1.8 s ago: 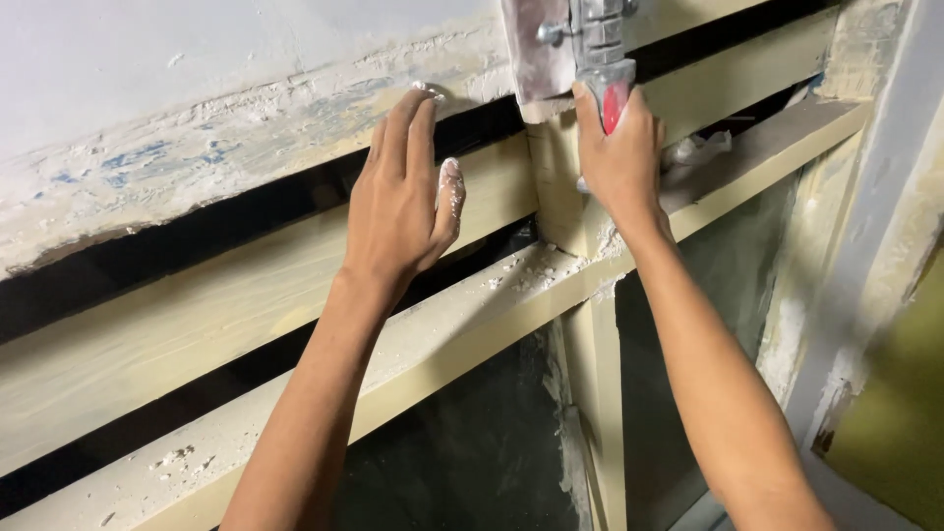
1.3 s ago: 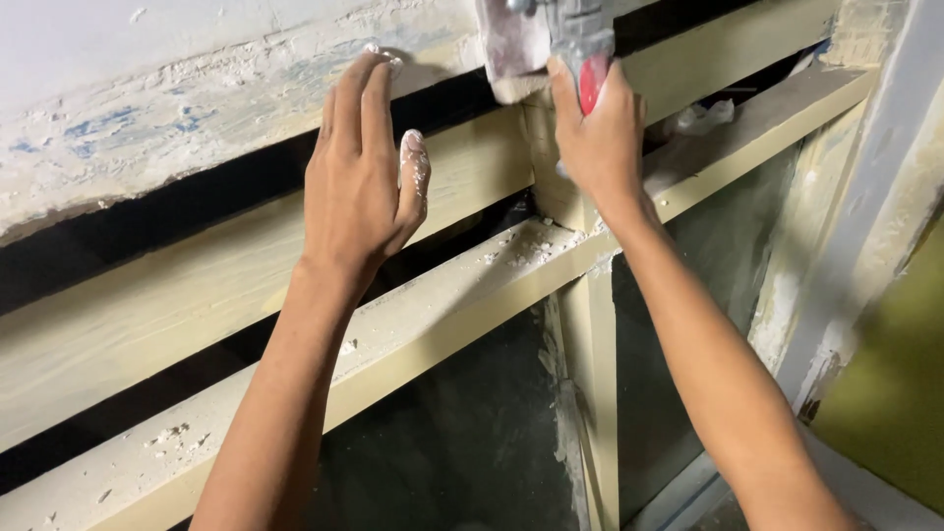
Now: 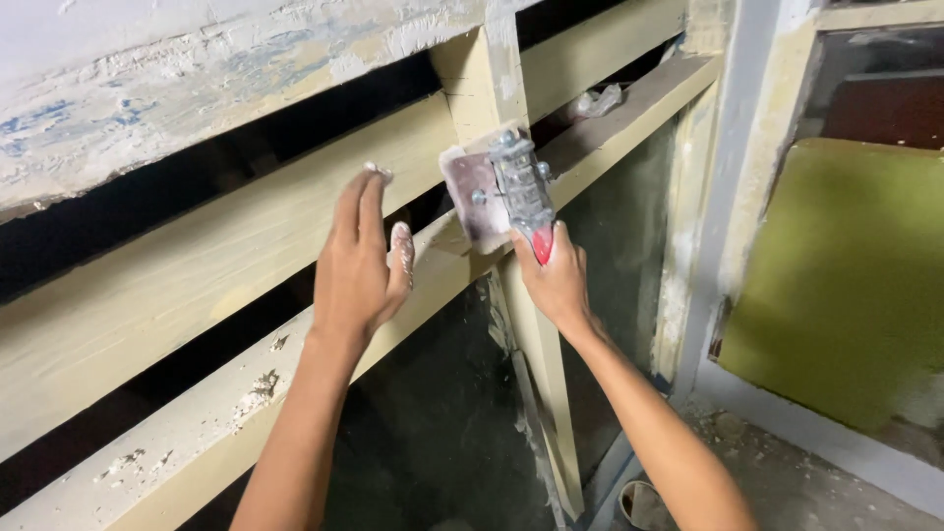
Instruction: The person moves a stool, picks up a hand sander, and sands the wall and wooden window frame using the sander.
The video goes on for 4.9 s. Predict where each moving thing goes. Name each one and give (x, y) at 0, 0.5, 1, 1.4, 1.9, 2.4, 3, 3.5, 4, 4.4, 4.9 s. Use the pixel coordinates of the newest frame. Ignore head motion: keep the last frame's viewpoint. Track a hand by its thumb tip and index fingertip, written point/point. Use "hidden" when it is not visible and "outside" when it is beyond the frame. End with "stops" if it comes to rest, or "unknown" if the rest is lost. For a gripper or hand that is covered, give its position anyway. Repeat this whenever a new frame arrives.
hand sander with red and gray handle: (507, 192) (634, 290) (694, 301) (658, 259) (599, 214) (594, 230) (619, 145) (619, 139) (610, 165) (621, 132) (613, 141)
left hand: (400, 228)/(380, 176) (499, 331)/(485, 283) (570, 314)/(559, 274) (578, 276)/(561, 239) (578, 251)/(561, 210) (574, 241)/(559, 204) (563, 239)/(548, 202) (562, 241)/(549, 203) stops
right hand: (512, 234)/(539, 241) (634, 337)/(662, 349) (699, 347)/(721, 366) (661, 297)/(672, 303) (598, 243)/(603, 234) (595, 260)/(598, 249) (616, 187)/(620, 187) (612, 180)/(618, 181) (609, 201)/(614, 198) (617, 172)/(622, 171) (610, 179)/(618, 174)

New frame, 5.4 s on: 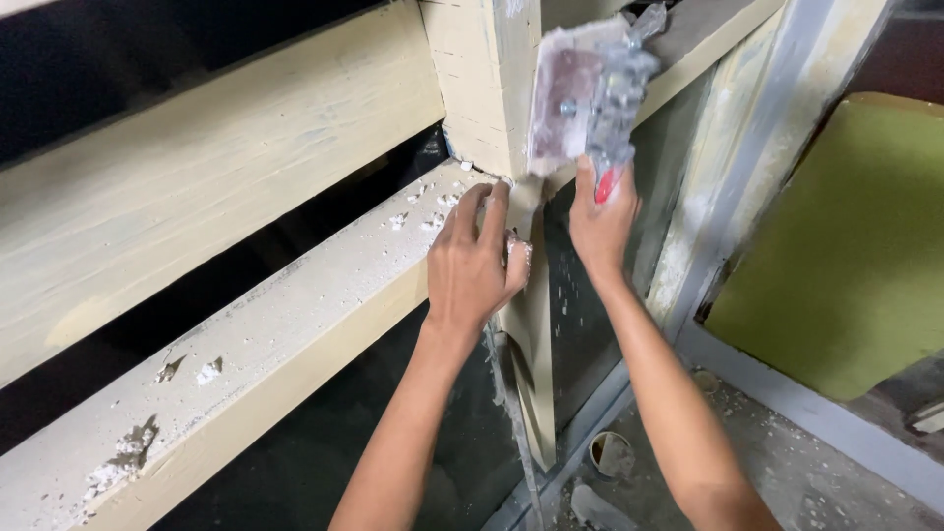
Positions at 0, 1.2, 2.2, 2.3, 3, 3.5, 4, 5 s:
hand sander with red and gray handle: (596, 106) (597, 77) (598, 79) (589, 130) (593, 111) (602, 95) (599, 85) (611, 65)
left hand: (513, 240)/(502, 184) (520, 230)/(502, 172) (493, 221)/(509, 186) (493, 222)/(512, 175) (539, 246)/(521, 178) (546, 245)/(512, 174) (546, 238)/(515, 177) (535, 243)/(509, 181)
right hand: (583, 160)/(597, 152) (585, 136)/(600, 141) (585, 137)/(597, 134) (579, 180)/(595, 173) (584, 159)/(597, 155) (589, 144)/(606, 142) (587, 141)/(607, 136) (598, 111)/(613, 110)

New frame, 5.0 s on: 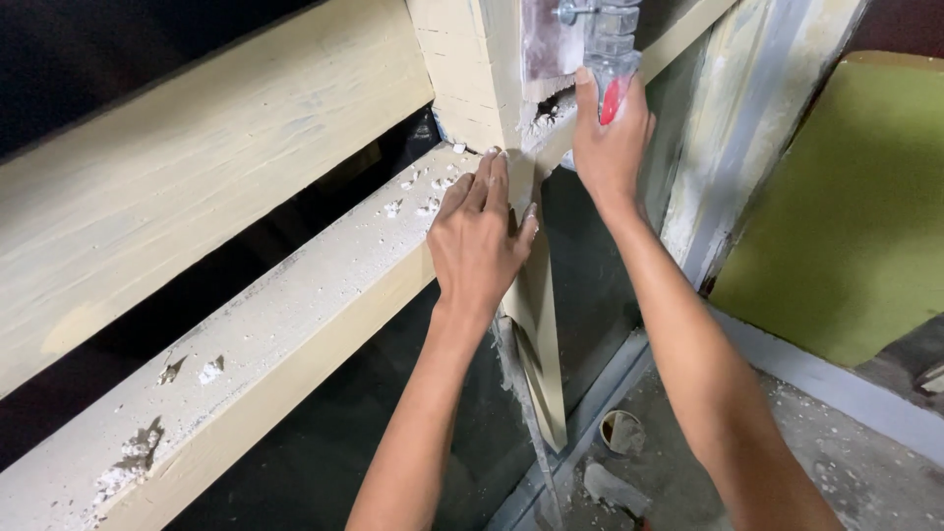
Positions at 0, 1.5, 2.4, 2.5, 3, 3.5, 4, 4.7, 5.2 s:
hand sander with red and gray handle: (593, 32) (578, 74) (591, 73) (590, 110) (588, 110) (581, 80) (585, 69) (574, 10) (571, 32)
left hand: (525, 220)/(496, 157) (497, 210)/(487, 152) (486, 196)/(486, 153) (487, 193)/(484, 153) (477, 197)/(491, 152) (477, 200)/(491, 155) (479, 200)/(491, 155) (482, 199)/(492, 157) (475, 185)/(482, 145)
right hand: (582, 81)/(598, 79) (570, 129)/(590, 114) (582, 125)/(597, 122) (580, 156)/(593, 145) (579, 152)/(595, 138) (571, 125)/(590, 114) (574, 122)/(594, 115) (569, 69)/(591, 53) (564, 87)/(591, 76)

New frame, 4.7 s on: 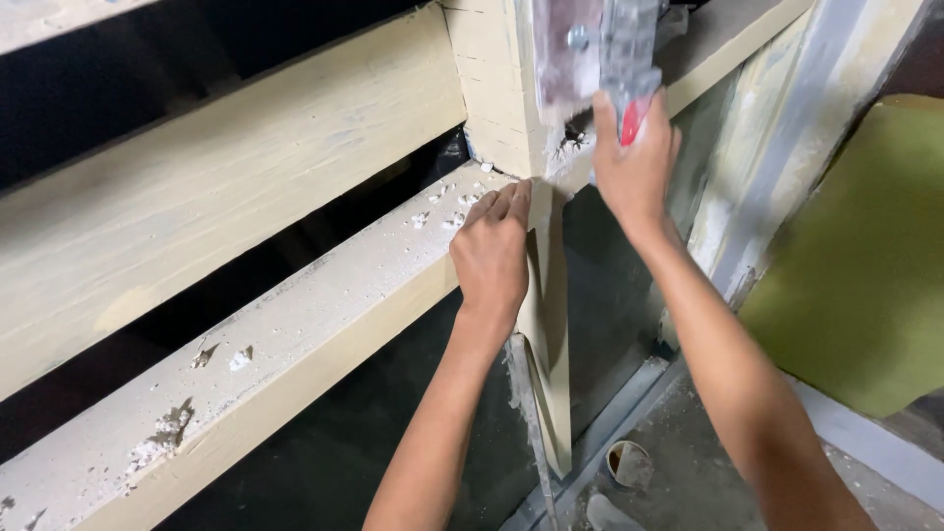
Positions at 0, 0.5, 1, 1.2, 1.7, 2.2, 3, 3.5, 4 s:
hand sander with red and gray handle: (608, 47) (604, 67) (615, 82) (629, 5) outside outside outside outside outside
left hand: (510, 219)/(522, 181) (504, 206)/(513, 169) (505, 122)/(495, 46) (512, 117)/(505, 32) (489, 102)/(485, 15) (471, 128)/(460, 39) (480, 128)/(476, 43) (471, 140)/(467, 50) (467, 142)/(465, 76)
right hand: (600, 101)/(622, 87) (594, 118)/(621, 108) (607, 133)/(635, 125) (615, 70)/(641, 61) (613, 10)/(637, 4) outside (592, 55)/(617, 54) (595, 60)/(618, 57) (599, 32)/(625, 39)

